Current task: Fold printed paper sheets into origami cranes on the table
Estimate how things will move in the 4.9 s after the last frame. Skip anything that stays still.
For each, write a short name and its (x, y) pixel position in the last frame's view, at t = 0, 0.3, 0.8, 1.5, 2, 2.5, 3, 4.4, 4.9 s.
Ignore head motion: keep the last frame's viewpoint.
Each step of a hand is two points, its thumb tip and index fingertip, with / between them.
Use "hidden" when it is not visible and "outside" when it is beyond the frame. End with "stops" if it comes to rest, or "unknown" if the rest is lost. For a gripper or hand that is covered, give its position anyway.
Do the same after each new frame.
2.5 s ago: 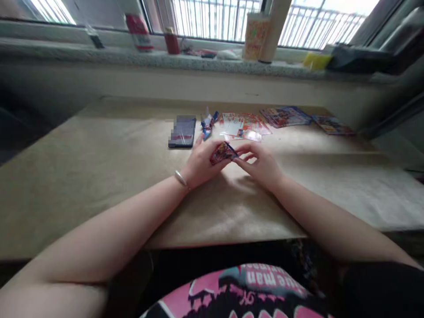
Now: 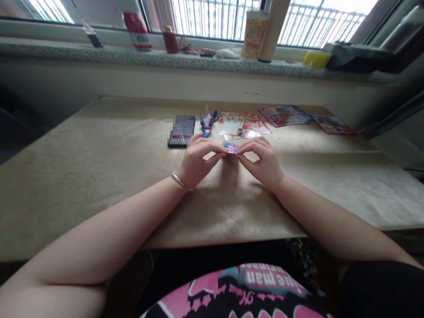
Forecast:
colorful printed origami sheet: (230, 149) (229, 148) (229, 150) (230, 150) (231, 151) (230, 151) (231, 147) (232, 158) (231, 156)
left hand: (226, 153)/(224, 153) (227, 158)/(228, 158) (229, 159)/(227, 162) (228, 161)/(224, 163) (226, 161)/(223, 165) (226, 160)/(221, 163) (216, 152)/(219, 152) (228, 181)/(234, 166) (231, 179)/(235, 168)
right hand: (237, 154)/(238, 156) (235, 157)/(236, 161) (233, 160)/(232, 162) (232, 162)/(229, 163) (236, 158)/(236, 161) (238, 158)/(237, 160) (243, 155)/(241, 157) (246, 160)/(243, 160) (239, 162)/(238, 162)

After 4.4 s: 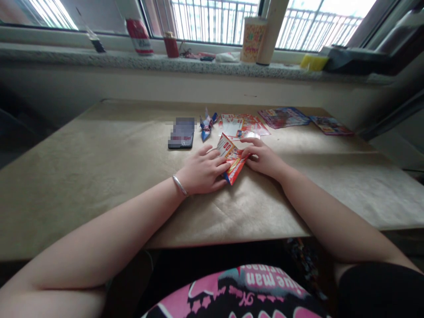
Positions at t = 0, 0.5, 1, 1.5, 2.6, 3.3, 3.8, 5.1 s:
left hand: (227, 182)/(233, 167) (230, 179)/(234, 169) (230, 175)/(233, 168) (230, 175)/(232, 168) (228, 176)/(230, 167) (230, 176)/(232, 147) (229, 181)/(233, 142) (227, 163)/(228, 141)
right hand: (246, 161)/(243, 161) (239, 163)/(238, 163) (237, 155)/(238, 154) (240, 153)/(242, 142) (238, 159)/(239, 155) (239, 158)/(238, 153) (237, 162)/(235, 158) (240, 148)/(239, 152)

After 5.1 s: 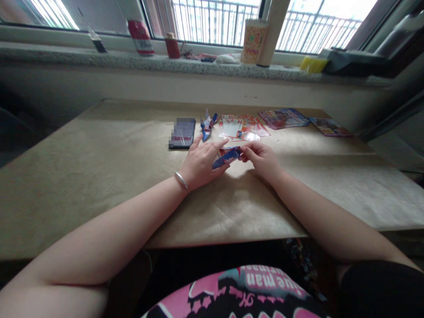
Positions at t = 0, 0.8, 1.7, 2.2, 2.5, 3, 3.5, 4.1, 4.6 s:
left hand: (228, 164)/(228, 141) (228, 161)/(227, 151) (229, 159)/(226, 159) (228, 159)/(224, 160) (229, 161)/(224, 163) stops
right hand: (240, 148)/(239, 152) (235, 158)/(233, 157) (234, 159)/(233, 162) (236, 157)/(236, 159) (233, 161)/(233, 162) (233, 161)/(232, 163) (235, 160)/(234, 163) (236, 159)/(235, 161) (235, 158)/(235, 160)

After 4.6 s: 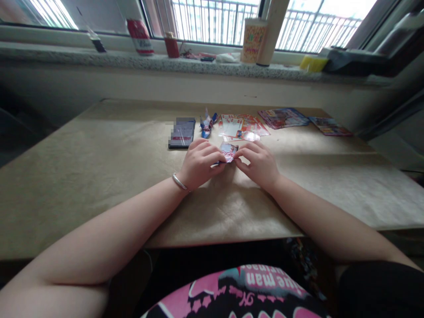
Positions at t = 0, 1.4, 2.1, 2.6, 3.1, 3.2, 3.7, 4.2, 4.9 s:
colorful printed origami sheet: (229, 154) (232, 142) (229, 144) (231, 146) (232, 158) (232, 158) (233, 157) (232, 157) (230, 155)
left hand: (227, 162)/(223, 163) (225, 164)/(207, 124) (220, 154)/(214, 136) (223, 162)/(222, 140) (225, 177)/(236, 159) (226, 179)/(235, 159) (226, 182)/(229, 161) (225, 183)/(228, 163) (222, 166)/(218, 162)
right hand: (235, 158)/(234, 159) (243, 146)/(247, 147) (238, 151)/(238, 149) (245, 143)/(244, 130) (239, 150)/(239, 137) (238, 152)/(238, 137) (237, 156)/(238, 146) (242, 159)/(246, 140) (237, 157)/(239, 162)

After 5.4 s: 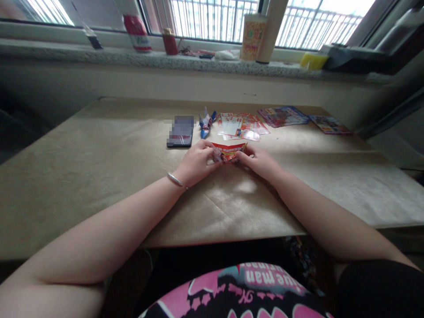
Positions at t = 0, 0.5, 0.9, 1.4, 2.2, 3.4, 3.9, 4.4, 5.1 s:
left hand: (222, 163)/(218, 160) (227, 163)/(220, 163) (225, 165)/(220, 166) (226, 170)/(228, 167) (225, 170)/(231, 166) (229, 180)/(232, 172) (228, 179)/(232, 175) (223, 172)/(230, 173) (220, 163)/(213, 139)
right hand: (233, 154)/(237, 156) (233, 153)/(241, 157) (236, 157)/(239, 150) (239, 154)/(242, 148) (237, 156)/(238, 149) (247, 164)/(239, 153) (242, 168)/(239, 162) (237, 160)/(238, 154) (238, 157)/(241, 149)

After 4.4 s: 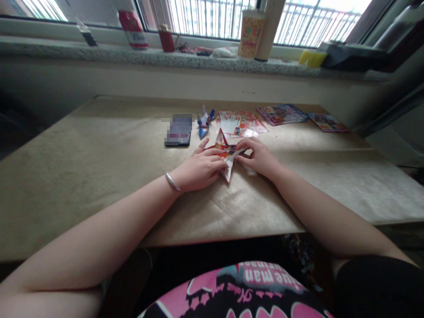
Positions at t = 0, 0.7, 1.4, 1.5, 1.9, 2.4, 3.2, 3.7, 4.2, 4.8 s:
colorful printed origami sheet: (227, 155) (225, 153) (226, 153) (226, 153) (225, 157) (227, 157) (227, 156) (227, 149) (224, 146) (225, 146)
left hand: (221, 171)/(228, 171) (219, 162)/(211, 138) (215, 159)/(215, 144) (215, 159)/(214, 144) (216, 159)/(217, 152) (223, 162)/(224, 155) (221, 159)/(223, 154) (226, 158)/(227, 146) (226, 162)/(222, 143) (215, 153)/(216, 138)
right hand: (235, 158)/(236, 152) (236, 155)/(239, 148) (235, 156)/(239, 154) (235, 156)/(239, 154) (233, 155)/(235, 152) (234, 153)/(235, 146) (233, 156)/(237, 149) (234, 146)/(240, 147) (239, 145)/(237, 142) (234, 151)/(236, 145)

